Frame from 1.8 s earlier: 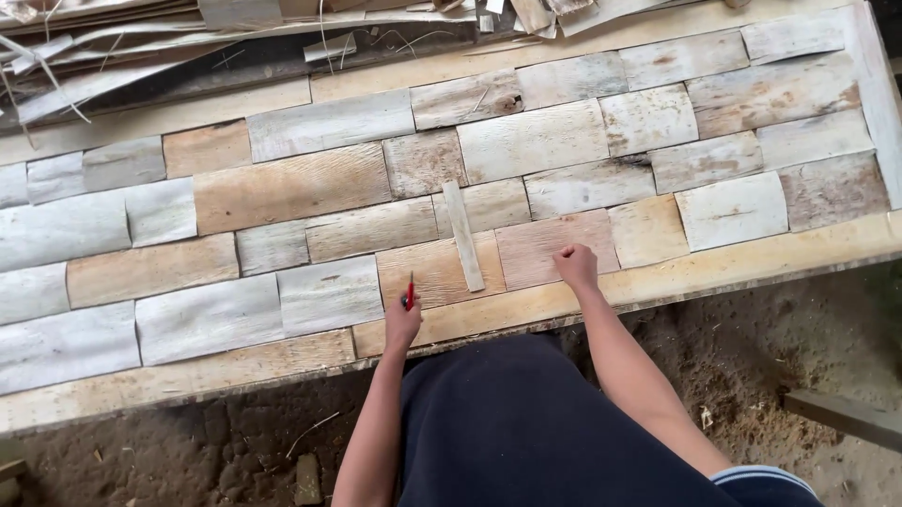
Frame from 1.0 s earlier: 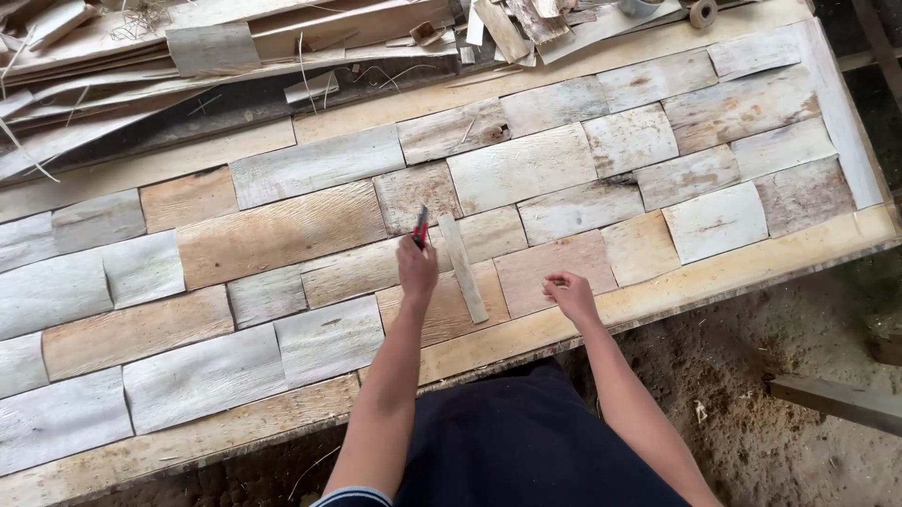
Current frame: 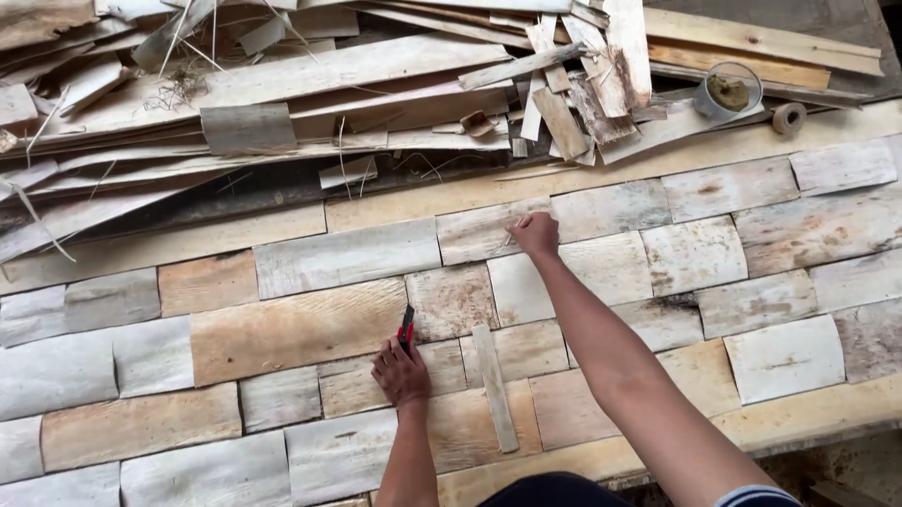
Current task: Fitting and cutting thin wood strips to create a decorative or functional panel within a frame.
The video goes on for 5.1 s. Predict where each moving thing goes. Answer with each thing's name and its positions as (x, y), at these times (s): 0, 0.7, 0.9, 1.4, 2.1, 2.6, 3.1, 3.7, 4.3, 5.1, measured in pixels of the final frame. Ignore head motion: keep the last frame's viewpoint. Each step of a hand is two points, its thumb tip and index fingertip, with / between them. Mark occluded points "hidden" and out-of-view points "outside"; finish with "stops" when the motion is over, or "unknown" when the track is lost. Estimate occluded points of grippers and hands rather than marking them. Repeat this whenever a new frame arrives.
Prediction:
long pale veneer sheet: (331, 113) (331, 113) (331, 113) (331, 113) (331, 113) (331, 113) (266, 92) (309, 33) outside (346, 140)
right hand: (510, 229)/(517, 229) (535, 107)/(538, 101) (547, 141)/(566, 126) (531, 112)/(530, 112) (428, 80)/(407, 67) (417, 25)/(402, 23) (386, 66)/(393, 68) (394, 47)/(379, 33) outside (498, 179)/(484, 178)

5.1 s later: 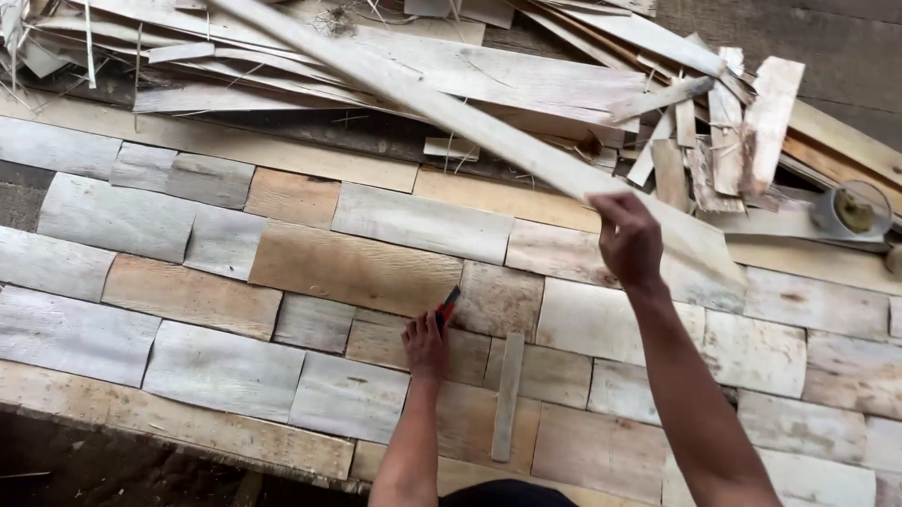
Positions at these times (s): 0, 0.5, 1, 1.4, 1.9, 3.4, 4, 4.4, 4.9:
red utility knife: (447, 308) (384, 376) (355, 416) (324, 441) (302, 426) (313, 412) (302, 403) (311, 387) (321, 346)
long pale veneer sheet: (458, 120) (373, 231) (347, 339) (316, 350) (302, 330) (307, 332) (281, 345) (305, 337) (302, 336)
short narrow wood strip: (507, 397) (507, 397) (507, 397) (507, 397) (507, 397) (674, 468) (662, 433) (592, 379) (482, 364)
left hand: (446, 323)/(433, 312) (382, 356)/(392, 362) (373, 397)/(354, 404) (343, 420)/(321, 434) (318, 404)/(298, 423) (328, 396)/(311, 408) (320, 390)/(305, 400) (334, 376)/(321, 386) (331, 350)/(323, 350)
right hand: (599, 206)/(587, 200) (587, 378)/(573, 375) (549, 447)/(535, 448) (553, 459)/(552, 451) (502, 451)/(518, 441) (608, 481)/(628, 487) (588, 457)/(603, 457) (552, 436)/(550, 427) (492, 412)/(501, 391)

